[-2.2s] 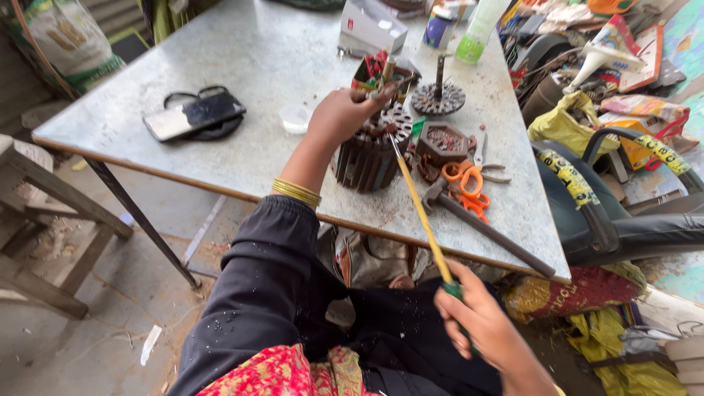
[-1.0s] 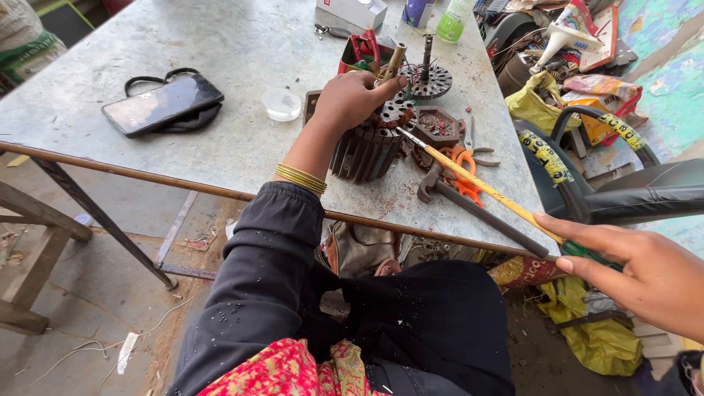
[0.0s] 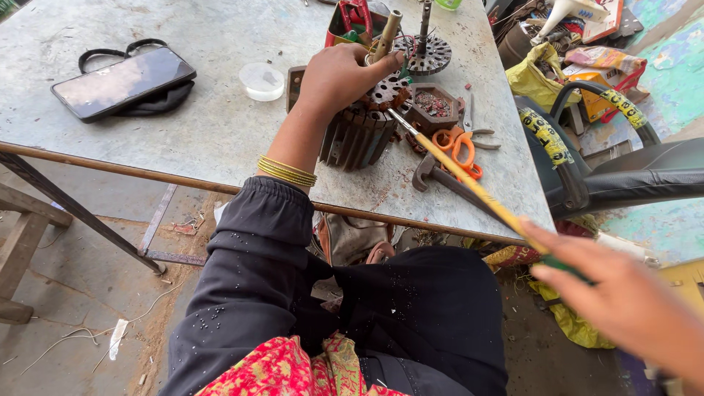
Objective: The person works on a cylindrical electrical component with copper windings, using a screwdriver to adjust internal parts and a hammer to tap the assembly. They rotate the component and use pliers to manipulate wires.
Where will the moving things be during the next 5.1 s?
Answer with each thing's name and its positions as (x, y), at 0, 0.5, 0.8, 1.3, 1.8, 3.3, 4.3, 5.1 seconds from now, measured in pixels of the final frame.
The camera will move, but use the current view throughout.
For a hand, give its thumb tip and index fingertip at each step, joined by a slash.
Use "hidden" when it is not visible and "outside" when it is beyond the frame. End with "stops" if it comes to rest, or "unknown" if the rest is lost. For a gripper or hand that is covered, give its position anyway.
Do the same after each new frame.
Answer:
long yellow screwdriver with green handle: (486, 199) (419, 217) (437, 209) (448, 215) (470, 205) (423, 206) (431, 211) (409, 199)
slotted stator disc with shaft and copper windings: (374, 93) (377, 88) (372, 90) (371, 88) (373, 88) (374, 85) (367, 79) (371, 76)
left hand: (401, 62)/(367, 78) (398, 57)/(364, 77) (396, 57)/(362, 79) (394, 54)/(361, 81) (397, 52)/(364, 76) (393, 37)/(364, 70) (391, 41)/(360, 63) (392, 39)/(355, 66)
right hand: (540, 273)/(526, 219) (423, 279)/(432, 240) (445, 253)/(439, 221) (481, 291)/(481, 247) (515, 283)/(504, 226) (439, 277)/(443, 234) (459, 287)/(455, 238) (412, 253)/(419, 215)

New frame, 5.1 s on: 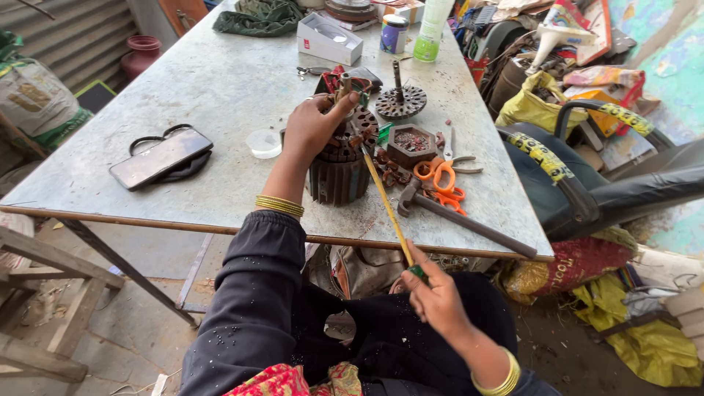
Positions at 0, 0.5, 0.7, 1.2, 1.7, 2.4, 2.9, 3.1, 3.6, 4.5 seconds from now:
long yellow screwdriver with green handle: (396, 228) (397, 226) (390, 234) (381, 231) (429, 231) (456, 189) (462, 181) (456, 175) stops
slotted stator disc with shaft and copper windings: (347, 129) (344, 134) (346, 134) (346, 134) (345, 134) (347, 143) stops
left hand: (354, 99)/(336, 123) (354, 99)/(332, 130) (355, 99)/(334, 130) (355, 98)/(333, 129) (353, 101)/(330, 125) (356, 115)/(330, 112) stops
right hand: (404, 277)/(408, 241) (412, 283)/(412, 247) (400, 286)/(400, 253) (382, 277)/(388, 244) (458, 292)/(450, 245) (483, 222)/(485, 203) (391, 157)/(397, 146) (363, 143)/(378, 140) (371, 136)/(377, 136) (352, 152)/(353, 144)

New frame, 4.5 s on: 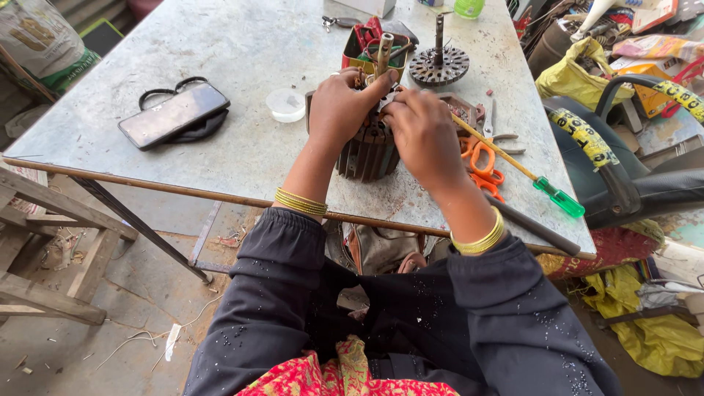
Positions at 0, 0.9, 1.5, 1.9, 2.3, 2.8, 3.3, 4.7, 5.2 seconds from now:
slotted stator disc with shaft and copper windings: (373, 110) (371, 111) (374, 109) (370, 95) (369, 101) (369, 104) (374, 109) hidden hidden
left hand: (395, 78)/(365, 99) (396, 77)/(365, 99) (374, 59)/(366, 94) (352, 46)/(361, 86) (357, 50)/(361, 88) (360, 48)/(361, 90) (391, 78)/(363, 84) unknown
right hand: (385, 122)/(387, 112) (382, 131)/(379, 114) (404, 120)/(407, 108) (360, 119)/(368, 116) (375, 122)/(364, 110) (391, 133)/(369, 122) (502, 123)/(497, 115) unknown

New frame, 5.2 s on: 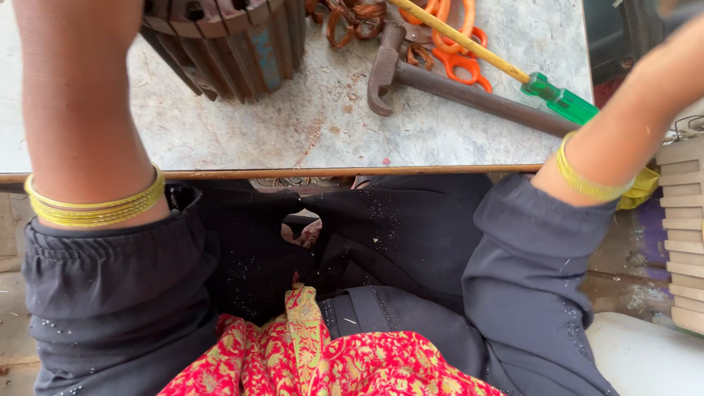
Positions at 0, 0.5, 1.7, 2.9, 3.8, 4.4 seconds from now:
metal pliers: hidden (380, 1) outside outside outside outside

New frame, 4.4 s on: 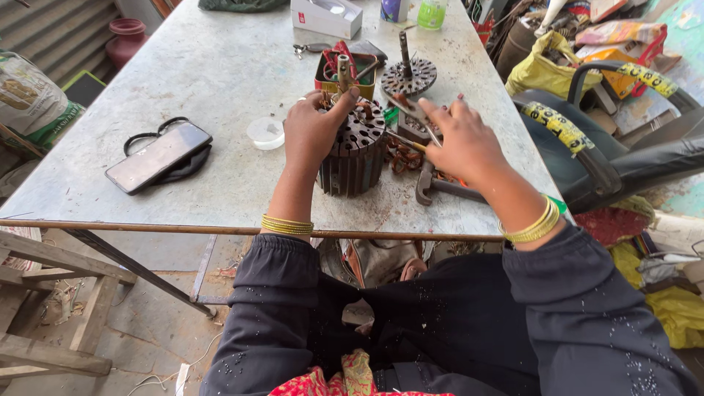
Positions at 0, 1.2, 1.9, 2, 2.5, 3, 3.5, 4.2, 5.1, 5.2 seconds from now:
slotted stator disc with shaft and copper windings: (351, 122) (349, 122) (350, 122) (350, 125) (354, 123) (357, 120) (356, 119) (284, 78) (235, 80) (232, 85)
metal pliers: (421, 121) (435, 112) stops
left hand: (356, 93)/(337, 110) (357, 91)/(333, 102) (359, 144)/(322, 81) (369, 162)/(324, 84) (372, 164)/(337, 101) (355, 113)/(337, 94) (346, 95)/(341, 87) (243, 49)/(272, 47) (221, 42)/(219, 48) (214, 49)/(212, 55)
right hand: (429, 152)/(427, 103) (366, 107)/(374, 103) (369, 118)/(370, 112) (372, 122)/(369, 112) (419, 60)/(416, 58) (396, 82)/(411, 54) (398, 85)/(412, 46) (410, 75)/(423, 52) (394, 91)/(407, 69) (394, 92)/(407, 69)

